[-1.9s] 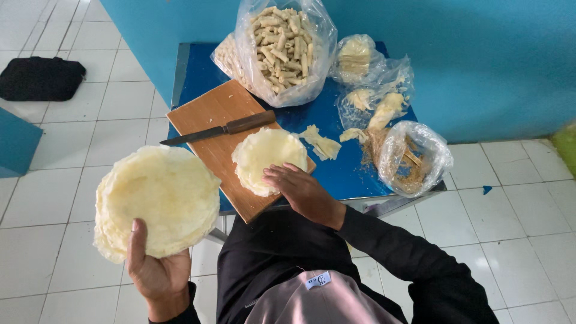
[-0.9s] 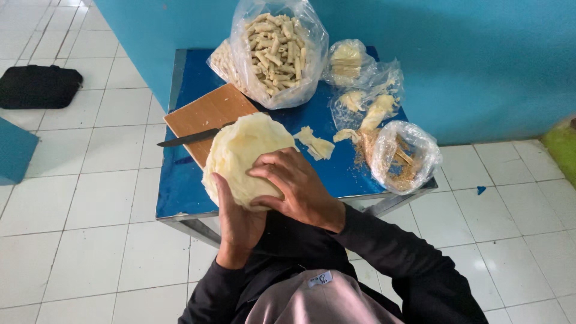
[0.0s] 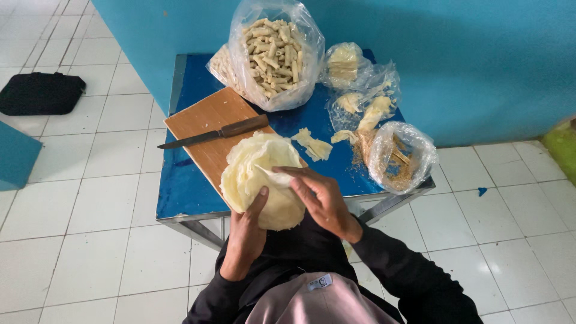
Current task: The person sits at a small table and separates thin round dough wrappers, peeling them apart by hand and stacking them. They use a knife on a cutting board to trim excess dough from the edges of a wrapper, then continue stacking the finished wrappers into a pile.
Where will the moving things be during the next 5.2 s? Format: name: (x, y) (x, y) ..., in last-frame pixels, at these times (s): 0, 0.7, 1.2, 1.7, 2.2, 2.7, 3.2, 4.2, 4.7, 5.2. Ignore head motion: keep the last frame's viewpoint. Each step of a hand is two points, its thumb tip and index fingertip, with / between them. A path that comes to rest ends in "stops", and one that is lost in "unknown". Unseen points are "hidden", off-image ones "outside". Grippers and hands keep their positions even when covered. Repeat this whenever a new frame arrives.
thick stack of round dough wrappers: (261, 181) (145, 216) (156, 211) (166, 203) (196, 178) (226, 160) (234, 164) (242, 171) (244, 170) (246, 176)
thin round dough wrapper: (278, 183) (280, 110) (256, 156) (265, 156) stops
thin round dough wrapper: hidden hidden hidden hidden hidden hidden hidden (261, 166) (265, 167) (274, 166)
left hand: (262, 193)/(260, 176) (111, 236)/(119, 207) (118, 229)/(128, 201) (130, 220)/(141, 193) (141, 199)/(167, 166) (203, 176)/(220, 153) (251, 186)/(247, 170) (249, 194)/(252, 179) (249, 189)/(249, 176) (255, 207)/(257, 193)
right hand: (291, 183)/(283, 168) (301, 147)/(291, 136) (266, 194)/(257, 178) (246, 200)/(227, 172) (251, 181)/(245, 164) (239, 183)/(234, 170) (254, 179)/(249, 173) (272, 162)/(268, 166) (271, 171)/(271, 164) (266, 167)/(272, 153)

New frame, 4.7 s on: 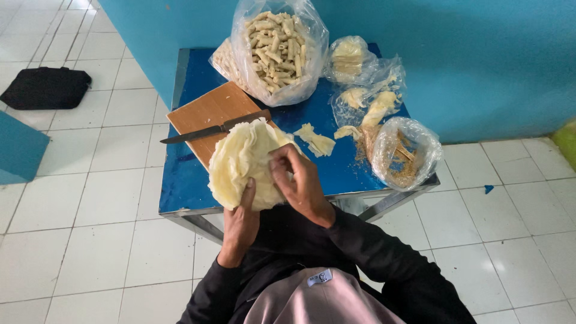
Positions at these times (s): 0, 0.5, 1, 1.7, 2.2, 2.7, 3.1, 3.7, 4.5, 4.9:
thick stack of round dough wrappers: (247, 166) (248, 171) (245, 171) (210, 169) (143, 184) (149, 184) (156, 183) (185, 170) (218, 140) (217, 145)
thin round dough wrapper: (267, 162) (280, 159) (284, 160) (296, 164) (260, 132) (255, 149) (257, 146) (268, 160) stops
left hand: (251, 184)/(251, 171) (257, 202)/(259, 188) (239, 189)/(242, 167) (182, 188)/(194, 160) (117, 209)/(119, 177) (123, 207)/(126, 177) (128, 204)/(133, 175) (157, 187)/(168, 160) (192, 155)/(203, 131) (192, 157)/(204, 134)
right hand: (273, 166)/(274, 160) (268, 162)/(274, 149) (285, 153)/(281, 145) (328, 165)/(312, 163) (277, 162)/(264, 144) (273, 186)/(259, 168) (247, 181)/(230, 155) (248, 191)/(233, 165) (246, 185)/(235, 147) (252, 186)/(239, 141)

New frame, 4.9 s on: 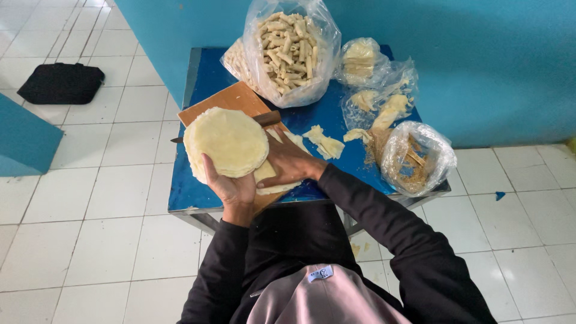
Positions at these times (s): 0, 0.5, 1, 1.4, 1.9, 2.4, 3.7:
thick stack of round dough wrappers: (226, 144) (230, 135) (238, 134) (248, 128) (213, 145) (164, 158) (246, 135)
thin round dough wrapper: hidden hidden (251, 136) (268, 127) (311, 123) (274, 157) (279, 179)
left hand: (201, 156)/(214, 134) (206, 152)/(222, 130) (240, 148)/(232, 131) (252, 137)/(252, 123) (190, 151)/(203, 129) (136, 170)/(143, 142) (224, 152)/(242, 131)
right hand: (259, 186)/(248, 141) (244, 162)/(241, 143) (261, 135)/(261, 136) (268, 131)/(273, 117) (335, 108)/(325, 105) (276, 176)/(261, 166) (246, 145)/(250, 139)

